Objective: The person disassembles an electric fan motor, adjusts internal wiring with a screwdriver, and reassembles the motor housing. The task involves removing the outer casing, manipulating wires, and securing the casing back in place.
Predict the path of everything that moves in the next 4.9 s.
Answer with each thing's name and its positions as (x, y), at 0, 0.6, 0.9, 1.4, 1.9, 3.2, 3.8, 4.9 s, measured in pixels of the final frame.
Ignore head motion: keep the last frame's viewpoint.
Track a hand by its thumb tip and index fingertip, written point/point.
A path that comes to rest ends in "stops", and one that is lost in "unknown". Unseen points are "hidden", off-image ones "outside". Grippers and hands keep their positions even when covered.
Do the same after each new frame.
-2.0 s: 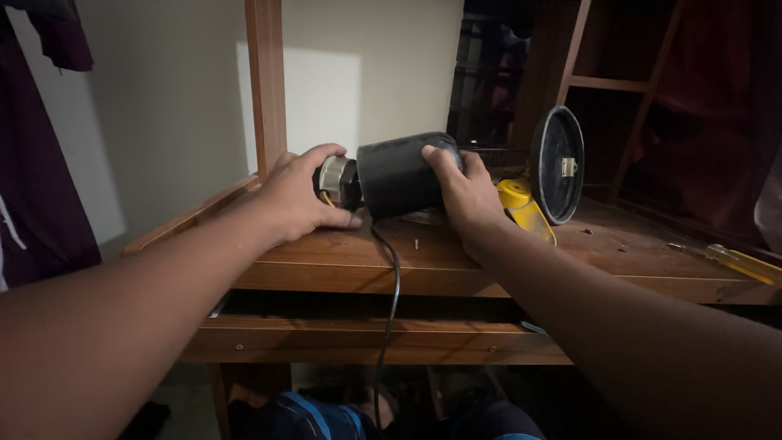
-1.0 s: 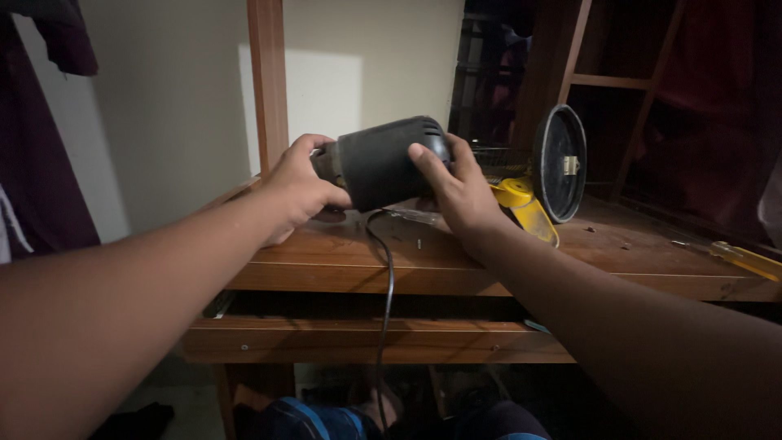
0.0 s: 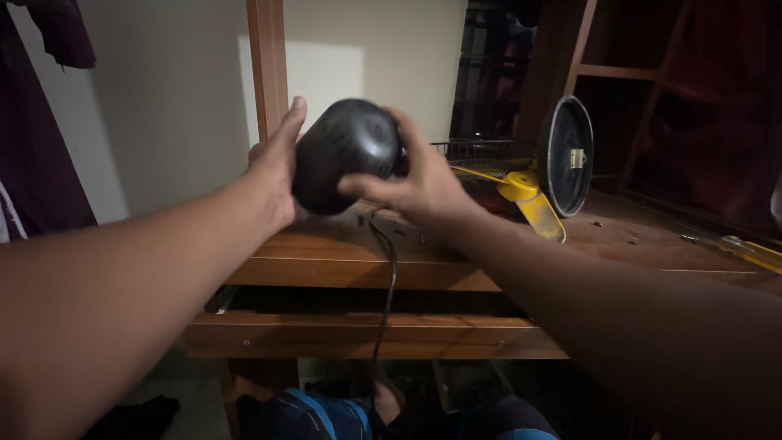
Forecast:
left hand: (297, 99)/(309, 137) (302, 124)/(315, 140) (315, 121)/(341, 148) (314, 108)/(339, 168) (332, 114)/(361, 157) (315, 149)/(354, 162) (333, 145)/(369, 163) (343, 119)/(366, 162)
right hand: (343, 194)/(375, 116) (331, 197)/(371, 111) (331, 200)/(373, 114) (330, 185)/(380, 117) (349, 175)/(394, 117) (333, 176)/(390, 97) (325, 181)/(386, 109) (338, 170)/(384, 101)

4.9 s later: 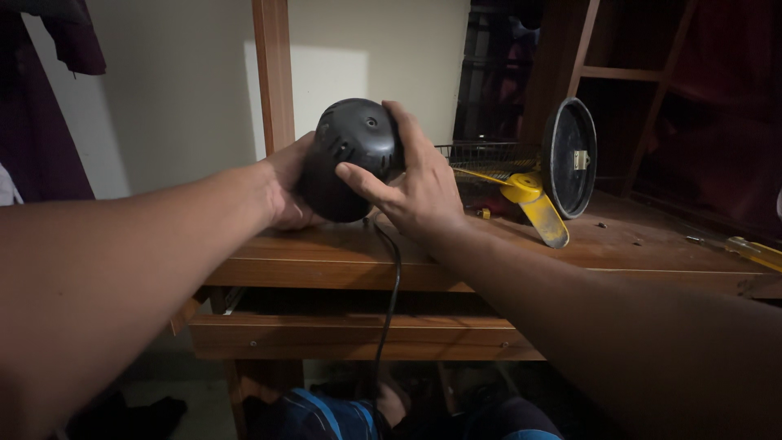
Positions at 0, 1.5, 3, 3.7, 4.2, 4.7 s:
black plastic motor housing: (351, 158) (360, 148) (379, 139) (385, 136) (428, 130) (428, 132)
metal fan motor with wires: hidden hidden (316, 183) (323, 176) (337, 172) (349, 169)
left hand: (348, 126)/(371, 167) (316, 163)/(352, 166) (321, 116)/(347, 150) (308, 122)/(354, 157) (336, 125)/(348, 147) (353, 119)/(359, 151)
right hand: (342, 176)/(388, 108) (363, 168)/(414, 101) (401, 127)/(438, 98) (413, 119)/(441, 108) (468, 111)/(484, 122) (453, 114)/(490, 123)

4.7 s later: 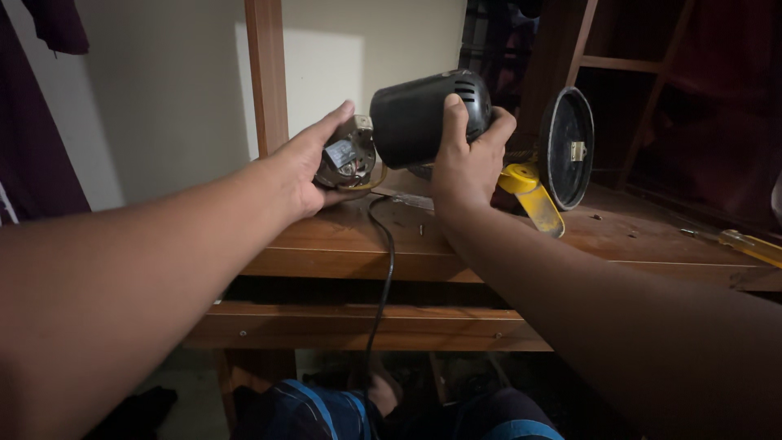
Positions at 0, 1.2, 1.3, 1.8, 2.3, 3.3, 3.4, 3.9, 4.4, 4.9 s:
black plastic motor housing: (428, 119) (425, 118) (427, 116) (426, 112) (421, 116) (402, 138) stops
left hand: (351, 103)/(357, 137) (354, 118)/(362, 136) (348, 116)/(358, 135) (342, 108)/(347, 131) (340, 111)/(353, 137) (341, 113)/(355, 142) (346, 115)/(358, 144) (340, 113)/(357, 140) (339, 114)/(356, 144) (349, 122)/(359, 139)
right hand: (454, 99)/(490, 110) (438, 99)/(492, 99) (440, 99)/(495, 97) (455, 94)/(493, 99) (423, 100)/(493, 77) (348, 143)/(431, 104) (347, 151)/(434, 112) (350, 151)/(434, 115) (346, 150)/(437, 116) (339, 149)/(431, 114)

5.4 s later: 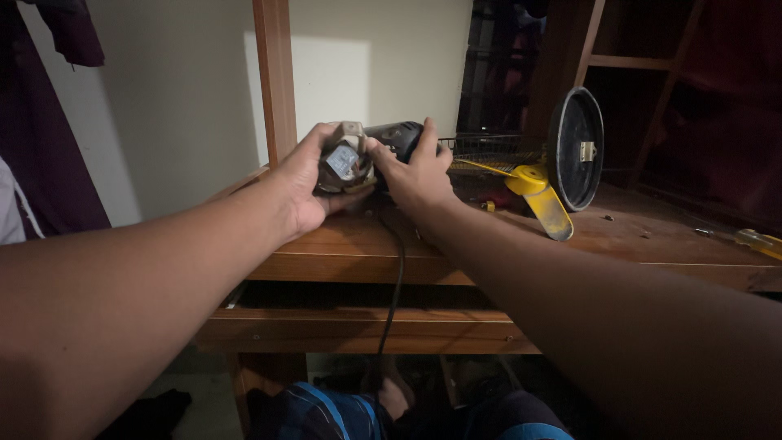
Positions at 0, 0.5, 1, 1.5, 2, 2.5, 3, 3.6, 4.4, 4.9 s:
metal fan motor with wires: (346, 160) (346, 160) (348, 163) (348, 161) (337, 156) (330, 154) (341, 160) (346, 164) (349, 167) (351, 168)
left hand: (341, 123)/(357, 141) (341, 124)/(358, 144) (344, 130)/(358, 145) (342, 128)/(359, 141) (324, 124)/(345, 144) (315, 123)/(330, 135) (333, 125)/(346, 140) (345, 129)/(354, 141) (356, 133)/(361, 149) (359, 135)/(366, 151)
right hand: (369, 147)/(436, 120) (363, 155)/(437, 120) (370, 152)/(438, 122) (367, 148)/(436, 118) (405, 149)/(434, 126) (371, 209)/(375, 203) (376, 160)/(375, 157) (373, 156)/(373, 157) (381, 158)/(381, 162) (384, 158)/(386, 163)

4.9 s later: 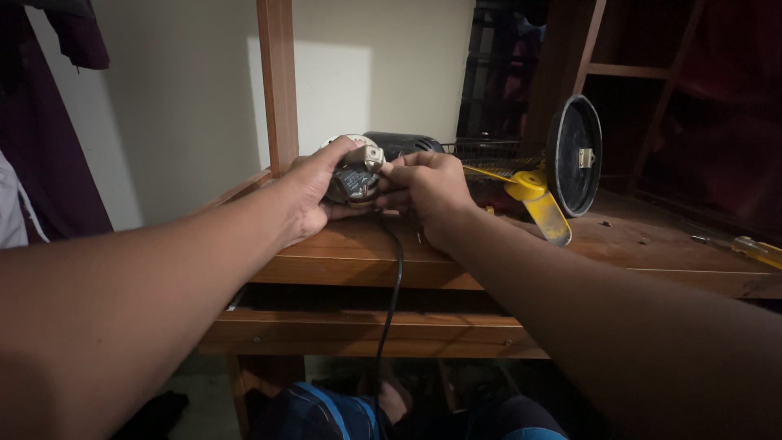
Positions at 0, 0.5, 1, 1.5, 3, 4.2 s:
small clear-handled screwdriver: hidden hidden hidden hidden (416, 166) (416, 182)
left hand: (363, 140)/(369, 155) (362, 143)/(365, 156) (355, 138)/(364, 157) (358, 140)/(364, 157) (358, 148)/(341, 153) (358, 145)/(342, 151)
right hand: (387, 163)/(389, 168) (383, 161)/(389, 157) (375, 163)/(383, 165) (378, 160)/(380, 168) (417, 169)/(414, 155) (419, 181)/(419, 179)

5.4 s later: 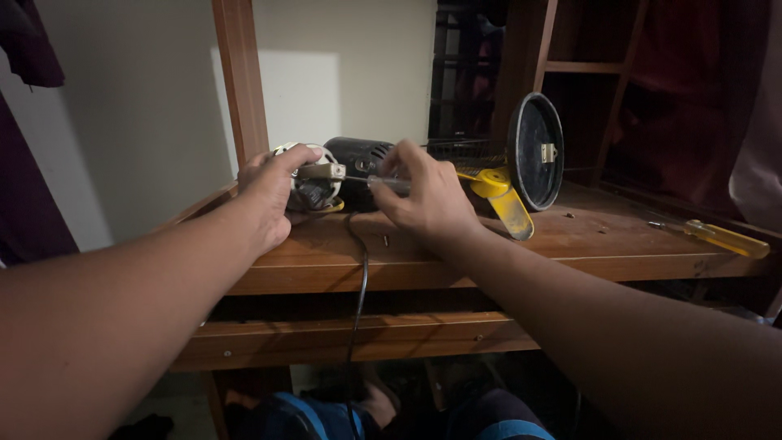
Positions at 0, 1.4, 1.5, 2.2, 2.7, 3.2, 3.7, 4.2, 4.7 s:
small clear-handled screwdriver: (384, 183) (386, 186) (386, 186) (388, 177) (344, 202) (339, 180) (379, 158) (368, 162) (367, 163)
small dark screw: hidden hidden hidden (321, 223) (327, 206) (333, 189) (340, 170) hidden hidden
left hand: (320, 153)/(297, 154) (320, 155)/(292, 153) (322, 154)/(296, 154) (318, 151)/(302, 154) (296, 145)/(282, 155) (296, 139)/(289, 150) (306, 146)/(305, 157) (313, 147)/(318, 155) (314, 148)/(316, 155)
right hand: (369, 182)/(383, 171) (377, 188)/(389, 183) (376, 188)/(385, 187) (385, 183)/(391, 178) (345, 224)/(349, 210) (336, 195)/(343, 197) (346, 172)/(343, 173) (340, 182)/(345, 179) (345, 181)/(352, 175)

